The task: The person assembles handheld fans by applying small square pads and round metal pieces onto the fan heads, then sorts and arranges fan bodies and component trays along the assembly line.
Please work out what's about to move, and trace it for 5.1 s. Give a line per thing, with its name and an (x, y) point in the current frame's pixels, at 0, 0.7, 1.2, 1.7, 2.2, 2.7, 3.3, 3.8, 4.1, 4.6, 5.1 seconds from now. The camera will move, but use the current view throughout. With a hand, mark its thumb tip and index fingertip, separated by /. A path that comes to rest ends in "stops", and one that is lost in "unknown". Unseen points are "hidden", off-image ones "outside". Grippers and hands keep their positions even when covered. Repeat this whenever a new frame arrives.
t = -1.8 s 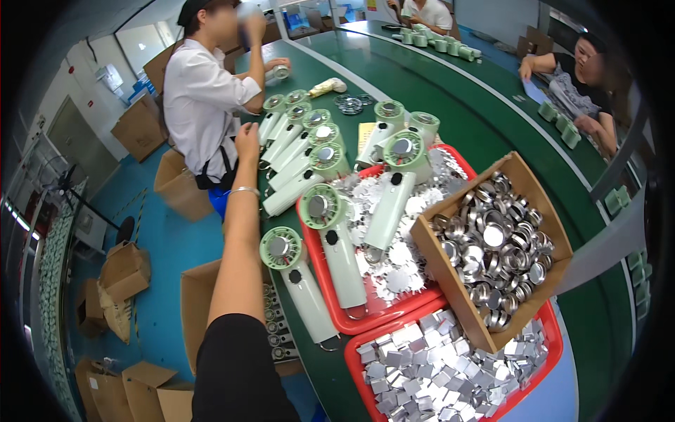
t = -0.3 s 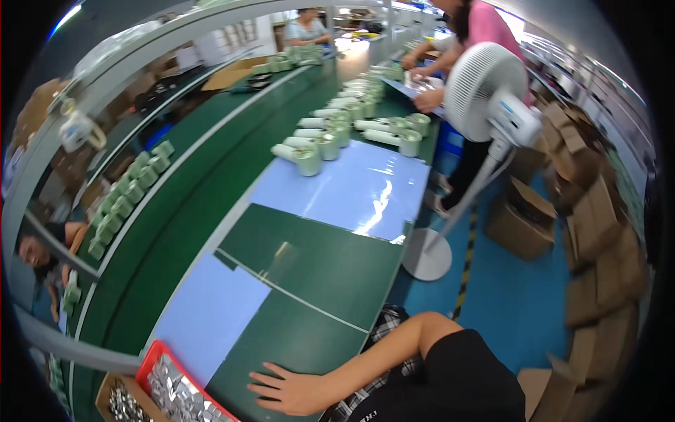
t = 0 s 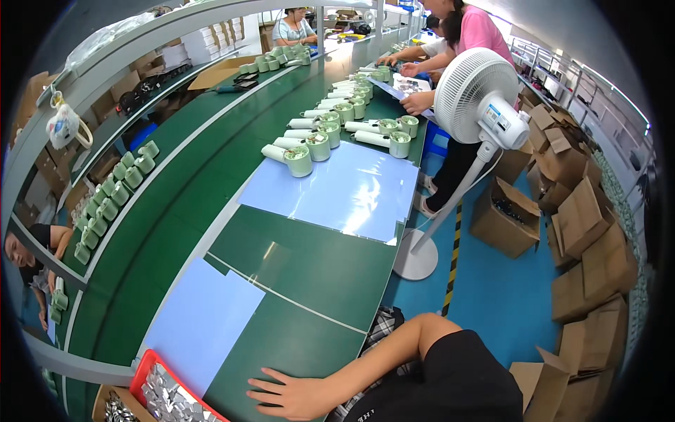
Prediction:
left hand: (164, 254)/(159, 252) (163, 272)/(159, 269) (117, 409)/(116, 409) outside outside outside (124, 408)/(116, 404) (117, 404)/(110, 398) (110, 421)/(103, 414) unknown
right hand: (284, 417)/(262, 407) (293, 419)/(267, 410) (305, 413)/(277, 407) (298, 409)/(272, 402) (298, 409)/(271, 402) (298, 408)/(272, 401) (297, 415)/(270, 407) (293, 419)/(266, 409) (291, 419)/(267, 409) (285, 416)/(262, 408) (206, 384)/(186, 372)

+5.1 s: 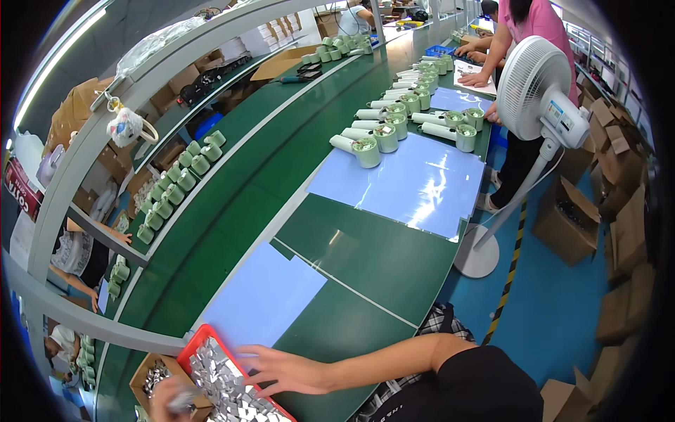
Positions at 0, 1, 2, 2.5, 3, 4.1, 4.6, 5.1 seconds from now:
cardboard box of round metal caps: (158, 380) (158, 380) (158, 380) (173, 388) (171, 383) hidden outside outside
handful of silver gear-shaped pieces: (181, 402) (434, 96) hidden hidden hidden hidden hidden hidden
left hand: (185, 399)/(183, 386) (407, 305)/(401, 284) (233, 393)/(216, 388) outside outside unknown
right hand: (253, 363)/(235, 351) (442, 89)/(430, 82) (315, 120)/(309, 111) (368, 104)/(358, 86) (212, 317)/(187, 317) outside/(159, 400) stops

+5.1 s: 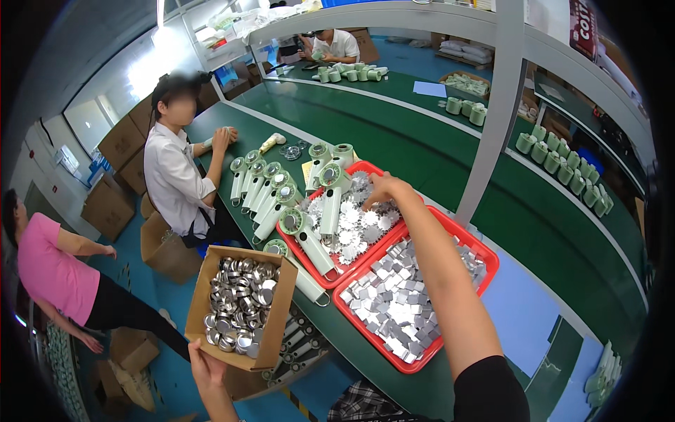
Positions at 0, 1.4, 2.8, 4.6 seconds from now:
cardboard box of round metal caps: (242, 307) (230, 315) stops
handful of silver gear-shaped pieces: hidden hidden (380, 195) (406, 191)
left hand: (196, 339)/(201, 323) (193, 352)/(197, 334) (200, 355)/(203, 337) (192, 354)/(196, 337)
right hand: (365, 212)/(372, 176) (366, 212)/(375, 184) (372, 206)/(381, 188) (406, 177)/(400, 183)

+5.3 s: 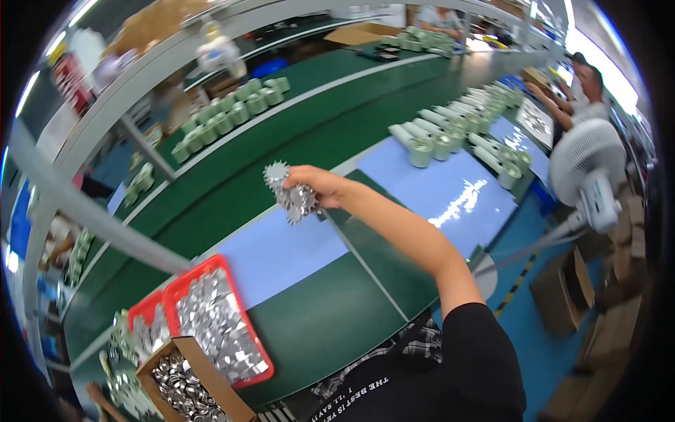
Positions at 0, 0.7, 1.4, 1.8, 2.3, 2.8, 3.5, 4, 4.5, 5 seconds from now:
cardboard box of round metal caps: (190, 388) (211, 305) (251, 303) (281, 338) (351, 310) (396, 233) (379, 205) (316, 222) stops
handful of silver gear-shaped pieces: (292, 194) (497, 120) (496, 141) (503, 134) hidden hidden hidden hidden hidden hidden
mint green handheld fan: (140, 354) (140, 354) (140, 354) (140, 354) (140, 354) (140, 354) (140, 354) (130, 344) outside (191, 421)
left hand: outside (214, 393)/(203, 376) (286, 383)/(256, 380) (277, 396)/(259, 382) (301, 340)/(282, 323) (257, 363)/(254, 350) (162, 362)/(146, 365) (153, 350)/(141, 355) outside outside
right hand: (286, 186)/(276, 185) (497, 108)/(495, 112) (497, 120)/(505, 131) (507, 99)/(511, 98) (390, 258)/(374, 248) (449, 225)/(438, 212) (404, 175)/(415, 159) (276, 285)/(261, 269) (280, 314)/(269, 303) (287, 305)/(278, 300)

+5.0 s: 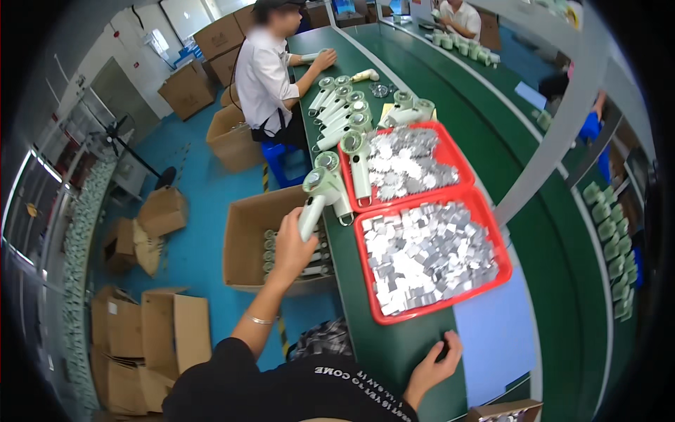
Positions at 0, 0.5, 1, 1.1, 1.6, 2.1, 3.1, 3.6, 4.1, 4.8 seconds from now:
mint green handheld fan: (315, 203) (364, 229) (371, 222) stops
left hand: (309, 236)/(300, 211) (347, 256)/(347, 228) (353, 253)/(356, 228) stops

